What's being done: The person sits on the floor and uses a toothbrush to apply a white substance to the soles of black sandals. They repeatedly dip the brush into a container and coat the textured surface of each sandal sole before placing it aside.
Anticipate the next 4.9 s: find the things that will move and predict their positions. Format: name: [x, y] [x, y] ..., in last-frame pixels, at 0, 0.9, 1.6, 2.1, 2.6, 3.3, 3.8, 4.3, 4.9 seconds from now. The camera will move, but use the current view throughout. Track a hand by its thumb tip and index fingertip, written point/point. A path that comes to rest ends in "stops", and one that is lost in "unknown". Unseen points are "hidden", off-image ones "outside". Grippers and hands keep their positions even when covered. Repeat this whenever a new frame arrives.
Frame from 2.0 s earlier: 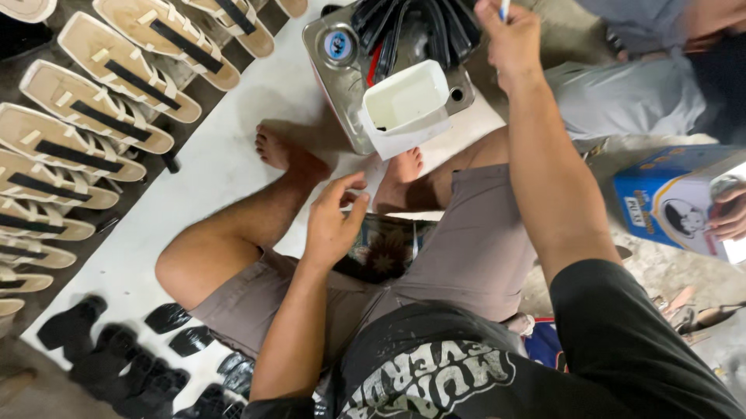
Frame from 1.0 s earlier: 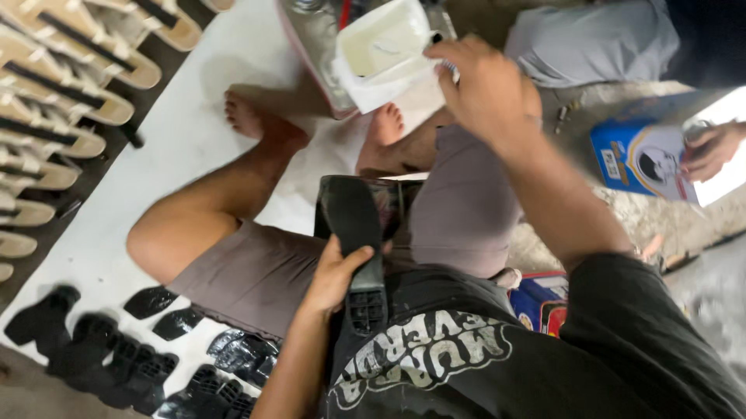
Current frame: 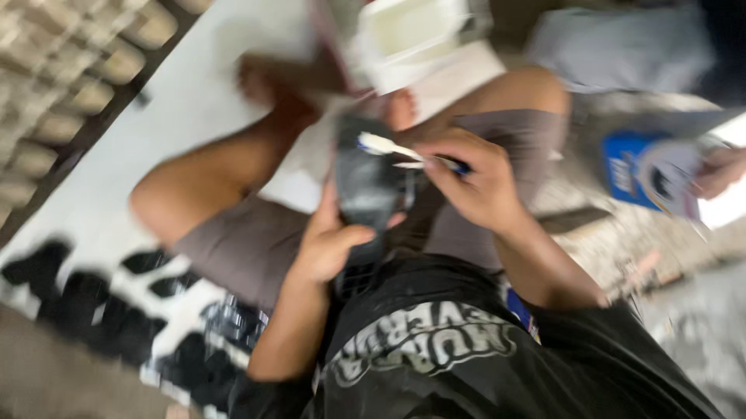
black sandal sole: [366, 200] [351, 203] [354, 218] [342, 200] [340, 200] [354, 190] [333, 187] [332, 190] [323, 180]
white and blue toothbrush: [410, 155] [393, 203] [416, 146] [409, 178] [400, 193] [388, 213] [382, 202] [383, 170] [396, 229]
left hand: [370, 239]/[349, 159] [361, 248]/[330, 156] [352, 263]/[335, 173] [343, 229]/[333, 161] [338, 244]/[338, 178] [351, 257]/[342, 174] [312, 247]/[334, 168] [233, 235]/[325, 172] [217, 230]/[310, 161]
right hand: [427, 162]/[421, 148] [406, 187]/[408, 189] [438, 149]/[430, 141] [434, 178]/[429, 179] [474, 34]/[476, 33] [403, 201]/[398, 200] [397, 196]/[392, 197] [403, 177]/[396, 175] [417, 221]/[412, 214]

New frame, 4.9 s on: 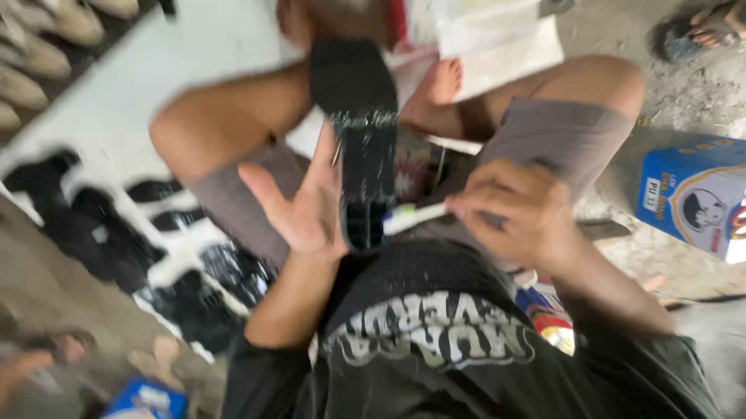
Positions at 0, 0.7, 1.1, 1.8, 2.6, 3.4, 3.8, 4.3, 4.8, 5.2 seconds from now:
black sandal sole: [362, 142] [350, 151] [360, 130] [460, 123] [353, 128] [325, 117] [309, 127] [253, 202] [301, 264] [311, 265]
white and blue toothbrush: [436, 211] hidden hidden [573, 234] [494, 70] [458, 140] [433, 194] [428, 180] [425, 221] [392, 227]
left hand: [240, 181]/[351, 117] [271, 134]/[348, 129] [279, 124]/[351, 94] [433, 215]/[437, 76] [360, 189]/[375, 149] [321, 180]/[342, 130] [322, 200]/[327, 141] [345, 240]/[305, 167] [374, 231]/[307, 200] [346, 232]/[315, 216]
right hand: [460, 206]/[457, 198] outside outside [505, 235]/[512, 189] [506, 107]/[520, 81] [476, 151]/[471, 134] [445, 190]/[441, 181] [443, 184]/[448, 176] [440, 210]/[444, 202] [412, 215]/[411, 208]

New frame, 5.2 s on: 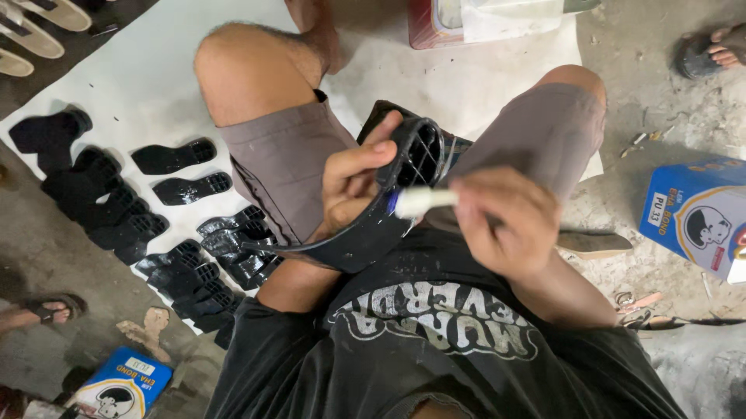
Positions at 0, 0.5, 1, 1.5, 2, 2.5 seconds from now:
black sandal sole: [367, 221] [193, 131] [204, 144] [171, 165] stops
white and blue toothbrush: [445, 199] [451, 145] [455, 120] [470, 117] [474, 109] hidden
left hand: [398, 199]/[381, 174] [298, 185]/[204, 118] [199, 146]/[201, 141] [227, 150]/[230, 148] [193, 139]/[188, 142] [167, 70]/[141, 85]
right hand: [465, 189]/[468, 182] [465, 146]/[465, 135] [466, 139]/[467, 129] [475, 130]/[477, 119] [463, 119]/[472, 106] [490, 166]/[498, 155]

